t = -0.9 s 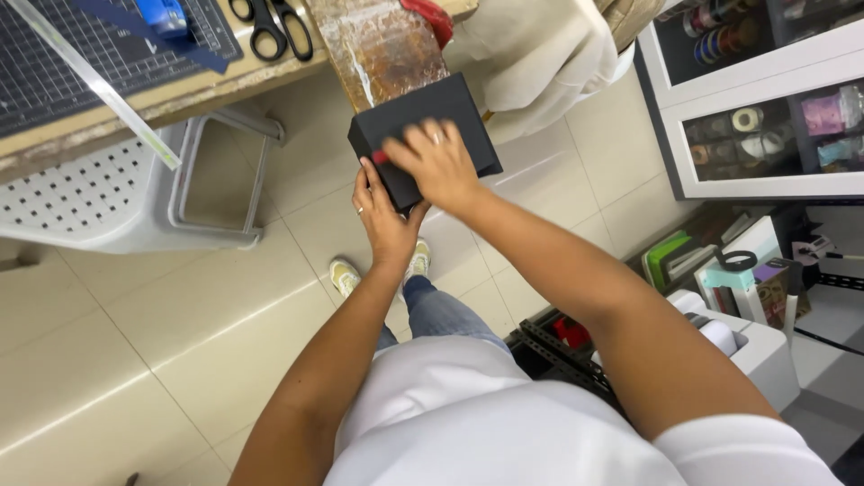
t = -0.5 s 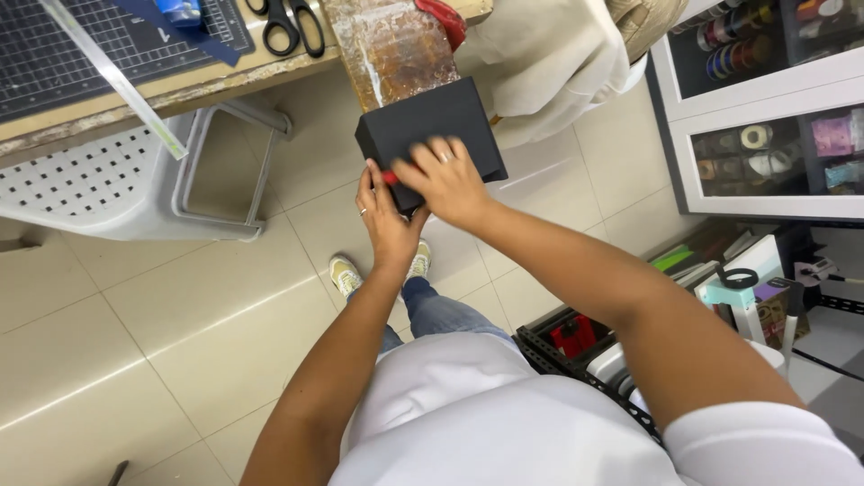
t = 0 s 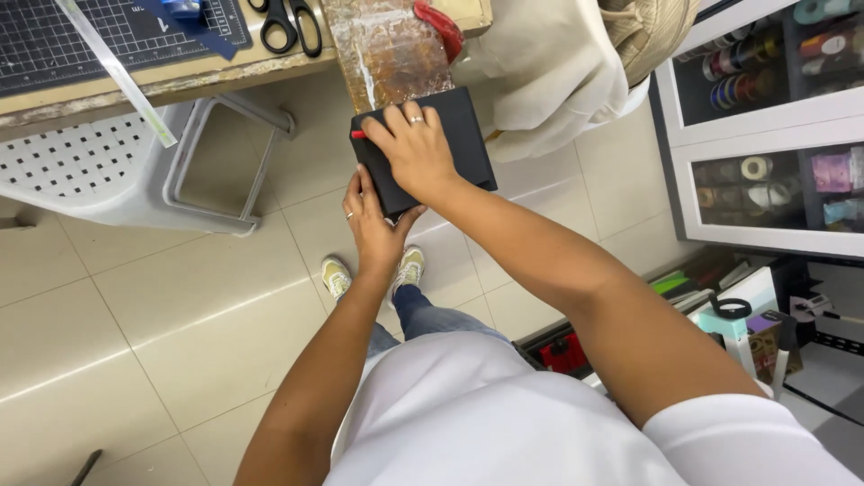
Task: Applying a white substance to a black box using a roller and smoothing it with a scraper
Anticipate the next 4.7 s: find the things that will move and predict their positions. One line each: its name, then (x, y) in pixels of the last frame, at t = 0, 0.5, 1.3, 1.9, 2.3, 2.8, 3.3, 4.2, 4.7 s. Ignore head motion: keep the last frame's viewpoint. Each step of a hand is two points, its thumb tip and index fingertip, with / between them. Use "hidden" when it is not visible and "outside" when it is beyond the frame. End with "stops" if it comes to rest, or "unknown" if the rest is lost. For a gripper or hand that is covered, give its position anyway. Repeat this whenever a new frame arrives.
red plastic scraper: (363, 134) (392, 168) (387, 167) (466, 170) (482, 161) (470, 141) (467, 182) (394, 135) (400, 129)
left hand: (423, 212)/(360, 166) (421, 210)/(360, 167) (422, 209)/(365, 167) (435, 216)/(391, 155) (449, 198)/(451, 162) (456, 195)/(454, 165) (453, 198)/(449, 166) (431, 210)/(348, 163) (425, 210)/(351, 164)
right hand: (380, 135)/(366, 123) (405, 170)/(392, 160) (401, 168)/(391, 156) (480, 174)/(468, 165) (482, 170)/(479, 149) (484, 142)/(476, 135) (486, 180)/(471, 173) (413, 133)/(398, 126) (410, 138)/(399, 109)

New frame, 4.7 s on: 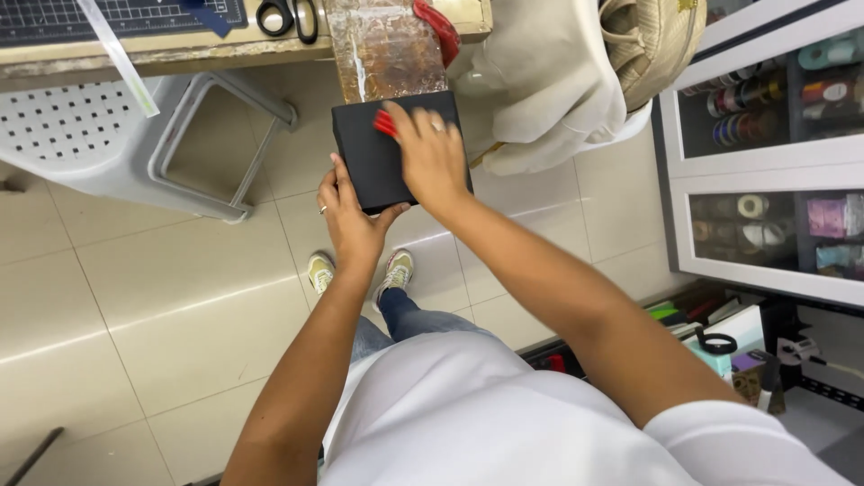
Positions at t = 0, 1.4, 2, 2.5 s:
red plastic scraper: (387, 124) (387, 173) (456, 110) (406, 146)
left hand: (408, 210)/(336, 156) (346, 215)/(349, 165) (341, 212)/(346, 169) (342, 202)/(353, 172)
right hand: (397, 134)/(388, 104) (387, 188)/(398, 163) (454, 126)/(473, 97) (410, 164)/(419, 142)

